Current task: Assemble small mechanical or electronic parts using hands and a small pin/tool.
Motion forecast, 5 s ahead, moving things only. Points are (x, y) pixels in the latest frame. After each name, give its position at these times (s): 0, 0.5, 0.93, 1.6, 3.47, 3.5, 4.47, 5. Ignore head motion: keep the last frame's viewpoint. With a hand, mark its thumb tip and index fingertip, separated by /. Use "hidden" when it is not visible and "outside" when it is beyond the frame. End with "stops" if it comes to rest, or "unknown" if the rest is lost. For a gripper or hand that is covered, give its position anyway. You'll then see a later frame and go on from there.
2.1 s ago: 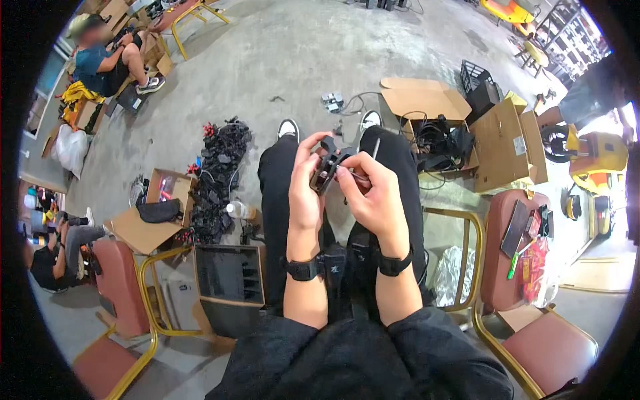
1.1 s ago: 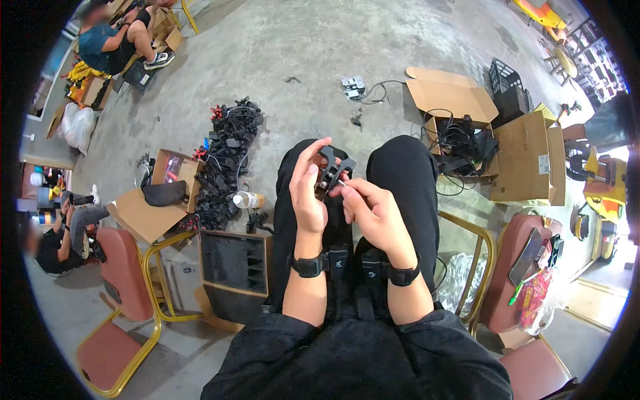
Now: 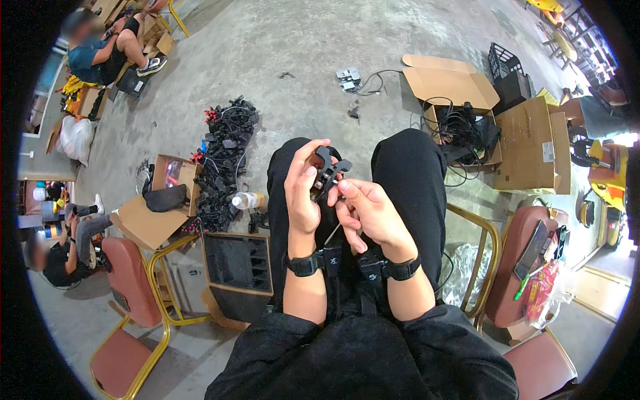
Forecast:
black plastic clamp assembly: (328, 172) (331, 165) (334, 172) (328, 172) (320, 156) (317, 157) (320, 166) (323, 169)
silver L-shaped hex key: (341, 218) (374, 173) (349, 184) (339, 184) hidden hidden (334, 188) (342, 213)
left hand: (310, 168)/(322, 142) (312, 160)/(329, 138) (317, 166)/(335, 142) (309, 165)/(325, 141) (298, 154)/(313, 126) (299, 153)/(315, 125) (302, 165)/(318, 138) (307, 168)/(319, 139)
right hand: (345, 181)/(333, 205) (350, 179)/(345, 178) (345, 185)/(335, 200) (340, 186)/(332, 200) (515, 385)/(519, 371) (515, 387)/(520, 371) (337, 194)/(320, 198) (346, 184)/(332, 196)

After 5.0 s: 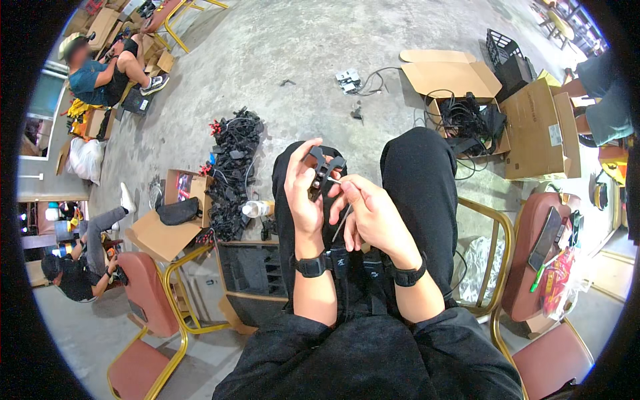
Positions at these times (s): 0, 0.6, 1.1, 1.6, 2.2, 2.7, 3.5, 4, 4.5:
black plastic clamp assembly: (323, 171) (330, 169) (325, 168) (328, 169) (327, 169) (329, 169) (326, 167) (331, 165) (345, 165)
silver L-shaped hex key: (345, 213) (352, 213) (345, 179) (356, 220) (357, 220) (360, 217) (343, 218) (347, 217) (356, 172)
left hand: (307, 171)/(318, 142) (316, 163)/(324, 139) (307, 162)/(319, 139) (314, 162)/(323, 140) (310, 166)/(322, 139) (316, 167)/(324, 139) (312, 168)/(319, 138) (317, 165)/(320, 133) (358, 183)/(339, 138)
right hand: (347, 185)/(334, 197) (350, 185)/(342, 192) (348, 186)/(349, 179) (351, 176)/(339, 193) (354, 177)/(344, 190) (353, 173)/(341, 192) (345, 177)/(335, 183) (350, 175)/(337, 187) (364, 176)/(362, 175)

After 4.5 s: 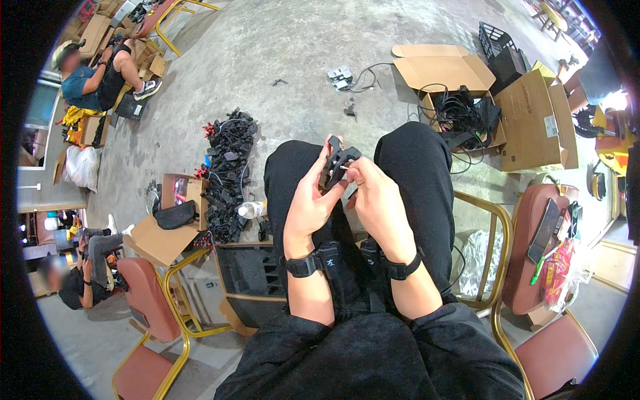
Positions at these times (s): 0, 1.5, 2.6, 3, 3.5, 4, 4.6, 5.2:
black plastic clamp assembly: (337, 163) (321, 172) (316, 193) (326, 195) (322, 193) (325, 190) stops
silver L-shaped hex key: (348, 170) (364, 169) (351, 226) (367, 231) (359, 228) (346, 196) (364, 229) (354, 193)
left hand: (351, 180)/(330, 136) (331, 172)/(317, 187) (330, 194)/(310, 200) (338, 198)/(318, 196) (337, 195)/(320, 165) (342, 199)/(329, 164) stops
right hand: (357, 174)/(354, 172) (364, 177)/(353, 182) (345, 196)/(339, 216) (359, 191)/(349, 218) (353, 193)/(343, 216) (355, 197)/(348, 192) (357, 197)/(345, 208) (364, 197)/(355, 202)

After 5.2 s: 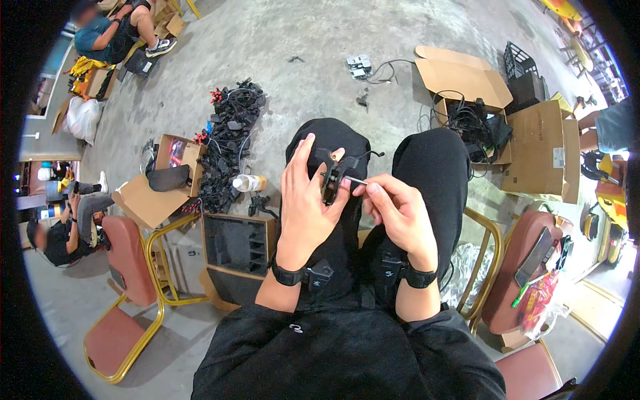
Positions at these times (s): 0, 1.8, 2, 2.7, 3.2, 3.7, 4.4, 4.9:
silver L-shaped hex key: (360, 183) (359, 184) (361, 185) (365, 215) (359, 181) (354, 183) (369, 219) (363, 190)
left hand: (347, 183)/(340, 151) (349, 182)/(338, 154) (347, 185)/(341, 150) (347, 186)/(340, 149) (346, 183)/(341, 150) (346, 185)/(342, 151) (349, 186)/(332, 165) (349, 185)/(340, 154)
right hand: (370, 188)/(359, 193) (367, 187)/(356, 188) (369, 185)/(354, 194) (364, 187)/(351, 196) (367, 189)/(363, 179) (361, 191)/(354, 190) stops

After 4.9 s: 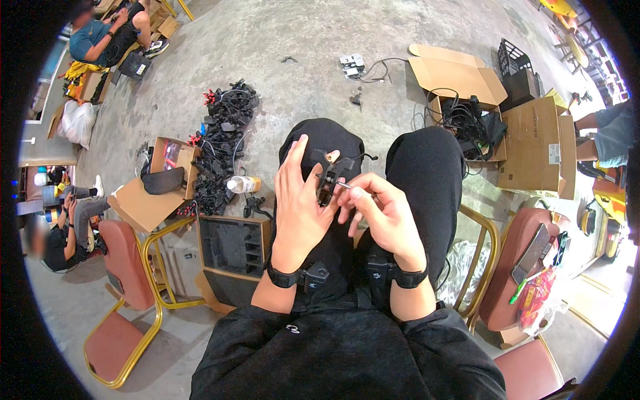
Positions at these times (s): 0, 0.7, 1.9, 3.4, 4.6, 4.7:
right hand: (354, 191)/(345, 193) (358, 184)/(343, 206) (353, 183)/(341, 177) (351, 189)/(343, 208) (355, 182)/(351, 210) (355, 182)/(351, 211)

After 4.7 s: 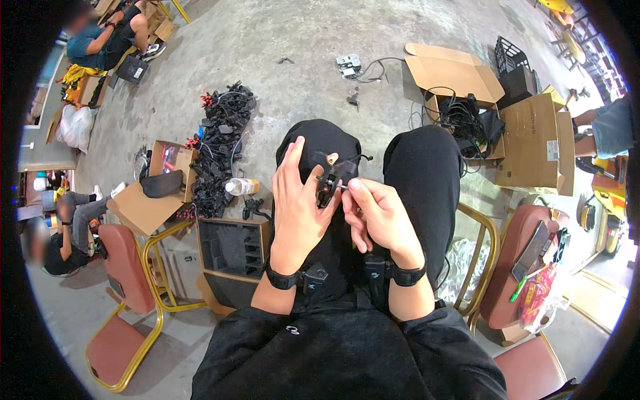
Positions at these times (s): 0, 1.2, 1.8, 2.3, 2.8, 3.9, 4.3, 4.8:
silver L-shaped hex key: (346, 188) (342, 188) (343, 188) (344, 188) (343, 190) (340, 190) (389, 174) (370, 183)
right hand: (353, 182)/(349, 211) (350, 188)/(345, 204) (348, 193)/(343, 194) (352, 185)/(342, 209) (349, 188)/(342, 203) (343, 196)/(335, 204) (351, 196)/(348, 193) (346, 201)/(342, 198)

